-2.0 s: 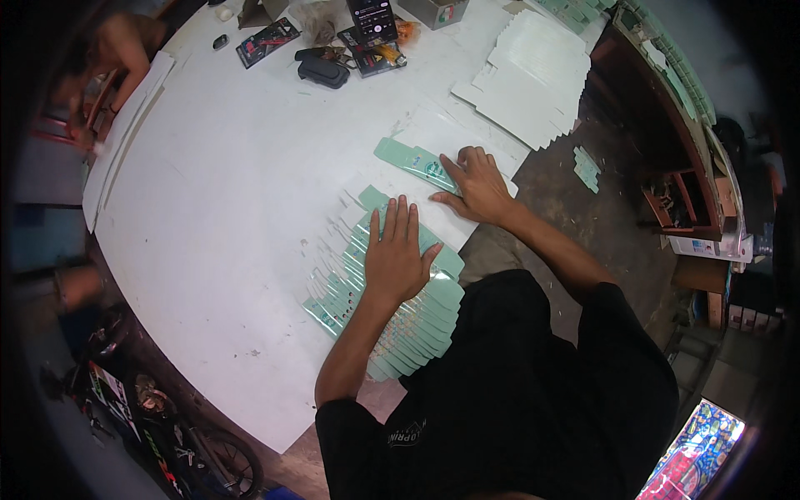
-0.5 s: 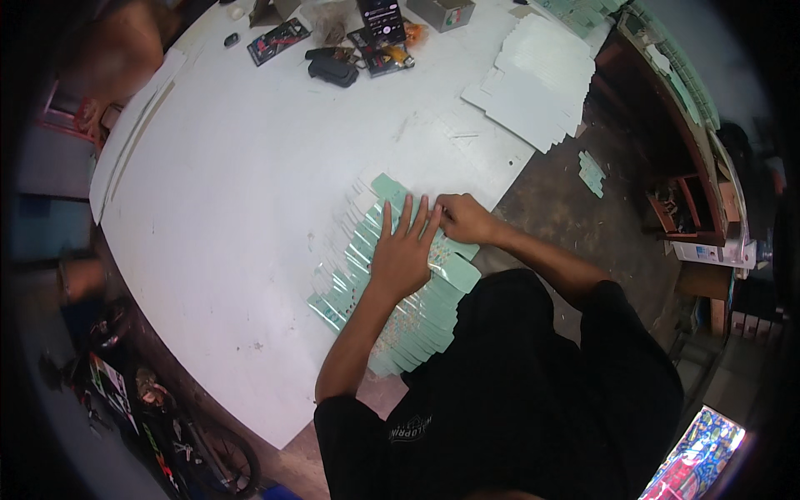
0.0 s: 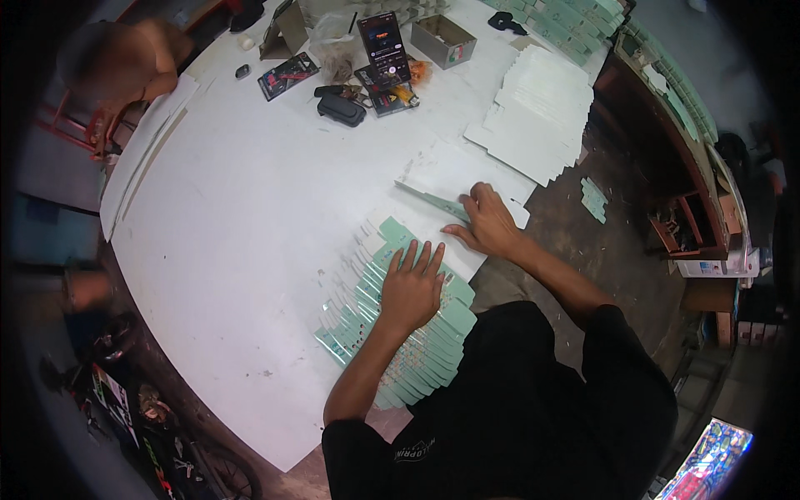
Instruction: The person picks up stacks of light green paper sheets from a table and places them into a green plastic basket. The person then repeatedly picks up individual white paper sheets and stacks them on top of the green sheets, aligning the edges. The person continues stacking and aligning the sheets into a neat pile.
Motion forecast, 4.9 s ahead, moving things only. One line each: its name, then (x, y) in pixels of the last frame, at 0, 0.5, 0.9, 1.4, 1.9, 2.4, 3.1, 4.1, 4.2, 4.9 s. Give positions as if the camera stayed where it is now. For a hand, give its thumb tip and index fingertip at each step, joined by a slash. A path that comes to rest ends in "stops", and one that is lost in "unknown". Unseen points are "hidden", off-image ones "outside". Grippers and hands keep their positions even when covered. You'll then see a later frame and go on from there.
green and white carton sheet: (460, 200) (439, 231) (430, 272) hidden hidden hidden hidden hidden hidden hidden
green and white carton sheet: hidden hidden (523, 143) (442, 245) (428, 276) hidden hidden hidden hidden hidden
green and white carton sheet: hidden hidden hidden hidden (453, 190) (430, 271) hidden hidden hidden hidden
left hand: (443, 276)/(439, 244) (435, 278)/(435, 235) (462, 303)/(458, 257) (443, 283)/(451, 241) (450, 287)/(446, 259) (449, 304)/(447, 252) (450, 306)/(443, 249) (459, 290)/(455, 257) (450, 281)/(450, 257) (441, 276)/(438, 239)
right hand: (454, 220)/(462, 195) (442, 226)/(446, 208) (522, 167)/(524, 143) (449, 239)/(447, 229) (475, 204)/(468, 185) (513, 177)/(511, 158) (506, 176)/(509, 150) (515, 183)/(510, 162) (474, 200)/(476, 179) (471, 218)/(460, 197)

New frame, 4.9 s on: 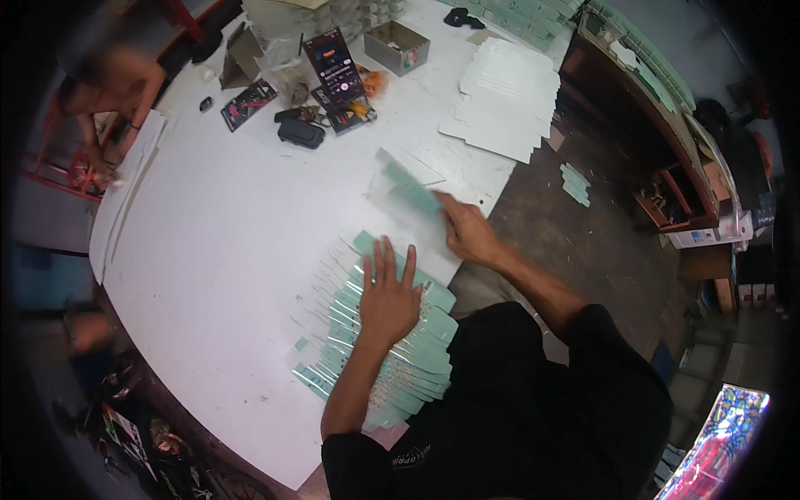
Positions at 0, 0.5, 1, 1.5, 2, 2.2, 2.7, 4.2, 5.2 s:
green and white carton sheet: (419, 206) (407, 280) hidden hidden hidden hidden hidden hidden hidden
green and white carton sheet: (494, 131) (470, 158) (414, 270) (404, 273) hidden hidden hidden hidden hidden
green and white carton sheet: hidden hidden (496, 131) (424, 206) (411, 267) (403, 270) (403, 270) hidden hidden
left hand: (420, 287)/(413, 251) (437, 293)/(427, 268) (423, 294)/(422, 252) (430, 287)/(423, 256) (422, 296)/(432, 249) (432, 306)/(423, 256) (433, 285)/(421, 254) (439, 295)/(422, 247) (441, 290)/(417, 259)
right hand: (445, 226)/(432, 205) (490, 176)/(482, 151) (433, 241)/(429, 239) (441, 213)/(435, 191) (427, 253)/(425, 261) (461, 192)/(456, 182) (437, 218)/(436, 185) (507, 141)/(509, 116) (475, 177)/(467, 153)

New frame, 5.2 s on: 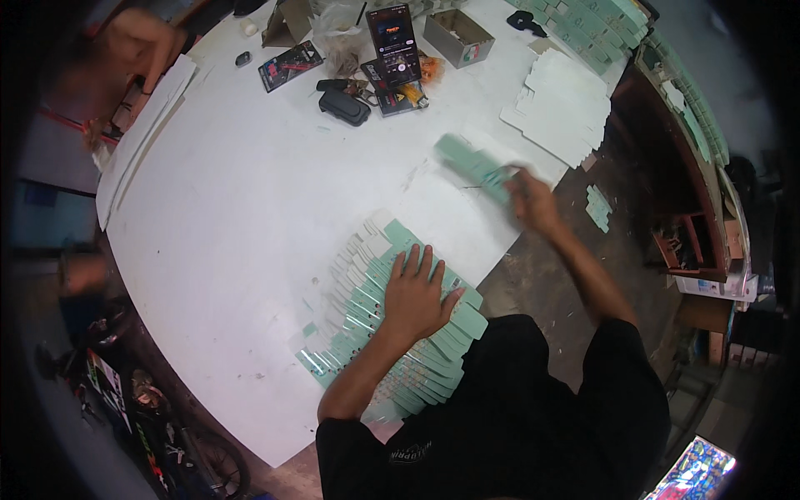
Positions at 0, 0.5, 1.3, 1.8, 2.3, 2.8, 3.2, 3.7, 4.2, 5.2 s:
stack of white carton sheets: (561, 107) (561, 107) (561, 107) (561, 107) (553, 124) (543, 129) (513, 154) (527, 139) stops
green and white carton sheet: (485, 177) (434, 268) hidden hidden hidden hidden hidden hidden hidden hidden
green and white carton sheet: hidden hidden hidden hidden hidden hidden hidden (473, 203) (437, 264) hidden
left hand: (459, 296)/(439, 261) (435, 299)/(444, 250) (441, 289)/(434, 251) (438, 293)/(429, 255) (434, 306)/(426, 269) (438, 301)/(428, 265) (445, 291)/(436, 254) (442, 275)/(434, 250) (437, 294)/(448, 246) (457, 313)/(451, 251)
right hand: (509, 186)/(506, 161) (449, 250)/(451, 252) (443, 295)/(440, 275) (561, 117)/(573, 101) (570, 77)/(570, 55) (566, 90)/(571, 69) (542, 111)/(550, 82) (488, 226)/(489, 201) (476, 223)/(478, 210) (502, 215)/(501, 191)

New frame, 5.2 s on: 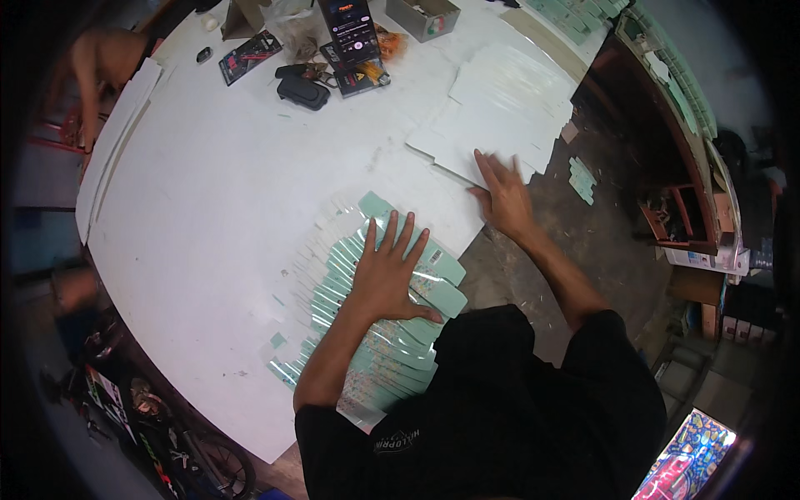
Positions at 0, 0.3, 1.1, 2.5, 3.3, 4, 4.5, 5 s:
green and white carton sheet: (469, 152) (438, 181) hidden hidden hidden hidden hidden hidden
green and white carton sheet: hidden hidden hidden hidden hidden (484, 148) (425, 235) (414, 247)
green and white carton sheet: hidden hidden hidden hidden hidden hidden (497, 120) (458, 164)
left hand: (434, 296)/(424, 232) (418, 259)/(421, 221) (412, 260)/(426, 217) (418, 266)/(433, 218) (427, 281)/(425, 226) (429, 275)/(427, 221) (425, 271)/(427, 222) (437, 270)/(436, 236)
right hand: (478, 192)/(475, 167) (441, 208)/(442, 183) (425, 222)/(427, 202) (425, 228)/(432, 218) (457, 202)/(457, 193) (469, 187)/(471, 165) (429, 220)/(429, 206) (457, 183)/(459, 163)

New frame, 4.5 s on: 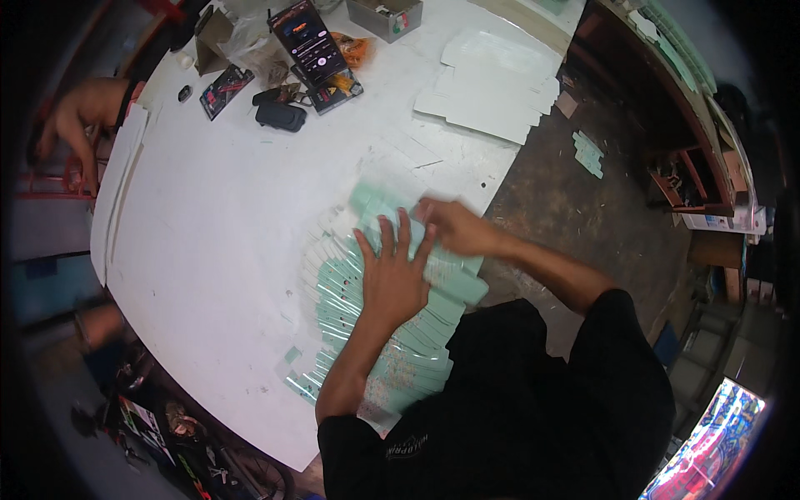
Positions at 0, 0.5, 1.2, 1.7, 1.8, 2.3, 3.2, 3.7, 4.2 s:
green and white carton sheet: (419, 240) (410, 254) hidden hidden hidden hidden hidden hidden hidden
green and white carton sheet: (475, 110) (440, 164) (410, 256) (410, 256) (410, 256) hidden hidden hidden hidden
green and white carton sheet: hidden hidden (464, 117) (460, 157) (441, 167) (419, 248) hidden hidden hidden
green and white carton sheet: hidden hidden hidden hidden hidden hidden (474, 127) (416, 235) hidden
left hand: (425, 276)/(418, 227) (436, 274)/(431, 239) (436, 267)/(423, 242) (433, 265)/(424, 243) (432, 264)/(425, 242) (425, 277)/(424, 228) (456, 307)/(438, 237) (437, 269)/(434, 223) (441, 271)/(422, 232)
right hand: (420, 225)/(420, 210) (445, 183)/(444, 162) (477, 147)/(472, 123) (444, 193)/(454, 165) (441, 195)/(443, 171) (448, 199)/(446, 189) (485, 150)/(473, 124) (425, 220)/(428, 220) (443, 249)/(438, 240)

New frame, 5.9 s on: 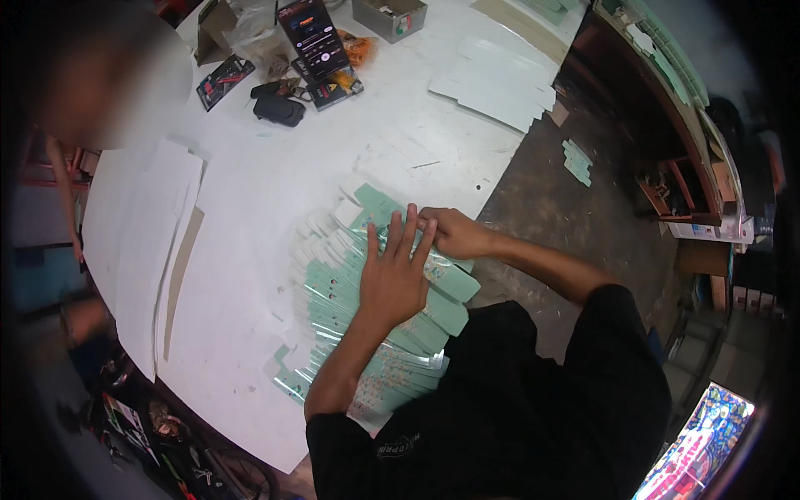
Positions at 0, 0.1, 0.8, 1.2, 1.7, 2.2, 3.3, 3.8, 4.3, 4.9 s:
green and white carton sheet: hidden hidden (426, 168) (419, 176) (419, 246) (404, 258) hidden hidden hidden hidden
green and white carton sheet: hidden hidden hidden hidden hidden hidden (467, 101) (456, 119) (455, 135) (423, 187)
left hand: (421, 270)/(418, 221) (420, 273)/(421, 223) (429, 260)/(410, 234) (426, 256)/(412, 214) (417, 274)/(417, 220) (433, 274)/(404, 238) (439, 273)/(428, 245) (437, 270)/(429, 244) (438, 268)/(430, 242) (435, 271)/(417, 239)
right hand: (428, 205)/(428, 200) (423, 227)/(424, 223) (438, 179)/(436, 164) (421, 207)/(423, 172) (431, 220)/(435, 221) (436, 214)/(444, 183) (484, 122)/(471, 102) (463, 135)/(459, 124) (466, 147)/(459, 135) (426, 207)/(425, 180)

